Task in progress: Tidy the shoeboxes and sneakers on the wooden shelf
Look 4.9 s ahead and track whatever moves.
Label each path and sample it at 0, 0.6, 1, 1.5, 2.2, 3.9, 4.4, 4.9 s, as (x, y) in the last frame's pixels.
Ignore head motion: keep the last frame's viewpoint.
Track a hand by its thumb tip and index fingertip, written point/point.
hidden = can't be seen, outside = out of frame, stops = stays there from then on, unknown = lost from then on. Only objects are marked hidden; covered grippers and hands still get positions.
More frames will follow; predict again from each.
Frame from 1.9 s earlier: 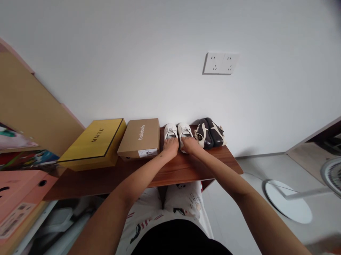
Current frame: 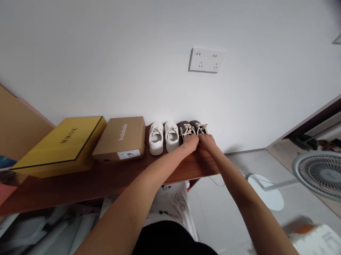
yellow shoebox: (64, 145) (64, 145) (65, 145) (42, 138) (70, 146) stops
brown cardboard shoebox: (121, 139) (121, 139) (122, 139) (113, 133) (123, 140) (126, 137) stops
left hand: (195, 146)/(196, 140) (98, 163)/(97, 161) (47, 163)/(40, 169) (51, 160)/(33, 160) (77, 176)/(76, 175) (177, 156)/(173, 144) (197, 140)/(196, 139) (194, 137)/(188, 135)
right hand: (199, 143)/(200, 140) (137, 158)/(139, 160) (128, 144)/(130, 151) (119, 151)/(140, 146) (112, 163)/(106, 157) (199, 150)/(201, 148) (204, 137)/(206, 137) (210, 138)/(209, 136)

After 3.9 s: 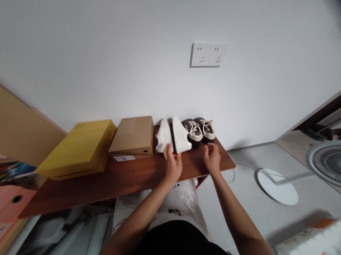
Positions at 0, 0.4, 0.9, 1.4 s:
left hand: (184, 154)/(179, 142) (203, 137)/(202, 136) (200, 134)/(193, 132) (183, 163)/(180, 153)
right hand: (206, 147)/(207, 144) (209, 133)/(212, 133) (216, 133)/(215, 132) (216, 142)/(218, 137)

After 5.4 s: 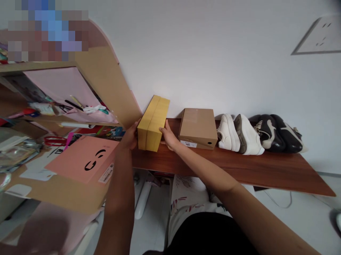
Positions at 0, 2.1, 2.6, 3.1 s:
left hand: (138, 122)/(143, 119) (139, 133)/(136, 130) (174, 122)/(172, 118) (179, 133)/(180, 133)

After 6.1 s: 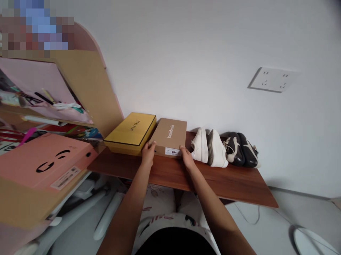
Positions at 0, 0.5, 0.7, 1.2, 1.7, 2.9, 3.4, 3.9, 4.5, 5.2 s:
white sneaker: (217, 149) (217, 149) (217, 148) (216, 145) (213, 142) (212, 147) stops
black sneaker with cream laces: (233, 148) (233, 148) (233, 148) (233, 148) (233, 148) (232, 146) (229, 143) (227, 143) (228, 143) (229, 149)
left hand: (155, 142)/(154, 141) (192, 160)/(188, 152) (202, 157)/(194, 150) (206, 159)/(200, 149) (209, 159)/(202, 151) (240, 162)/(231, 150) (239, 164)/(237, 156) (237, 162)/(238, 158) (238, 163)/(242, 156) (127, 147)/(124, 153)
right hand: (180, 146)/(177, 146) (226, 163)/(231, 161) (216, 162)/(220, 160) (214, 160)/(218, 157) (210, 160)/(210, 154) (246, 157)/(248, 159) (244, 161)/(250, 157) (241, 162)/(244, 157) (244, 158)/(246, 155) (173, 149)/(170, 154)

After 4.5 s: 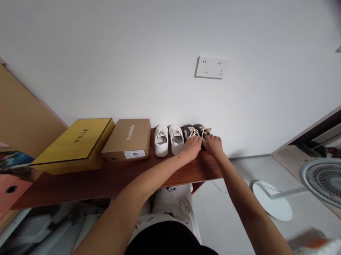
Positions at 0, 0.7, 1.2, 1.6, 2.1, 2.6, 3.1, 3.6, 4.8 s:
yellow shoebox: (76, 145) (75, 145) (59, 139) (80, 143) (80, 145) stops
left hand: (199, 149)/(201, 141) (69, 166)/(67, 173) (64, 163)/(49, 167) (78, 173)/(82, 171) (81, 173)/(77, 172) (147, 165)/(148, 154) (160, 144)/(157, 144) (183, 160)/(179, 149) (186, 164)/(183, 155)
right hand: (204, 143)/(206, 140) (133, 152)/(133, 158) (123, 150)/(144, 144) (119, 157)/(118, 150) (120, 164)/(115, 158) (172, 153)/(179, 145) (182, 144)/(187, 145) (207, 152)/(210, 150) (217, 142)/(218, 139)

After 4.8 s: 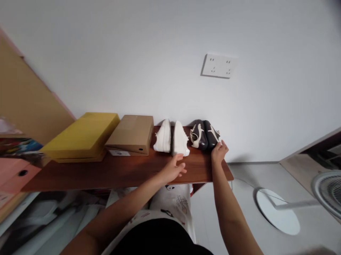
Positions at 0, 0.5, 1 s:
left hand: (186, 163)/(184, 154) (80, 167)/(82, 165) (35, 149)/(50, 151)
right hand: (221, 144)/(222, 141) (176, 164)/(182, 156) (90, 152)/(95, 152)

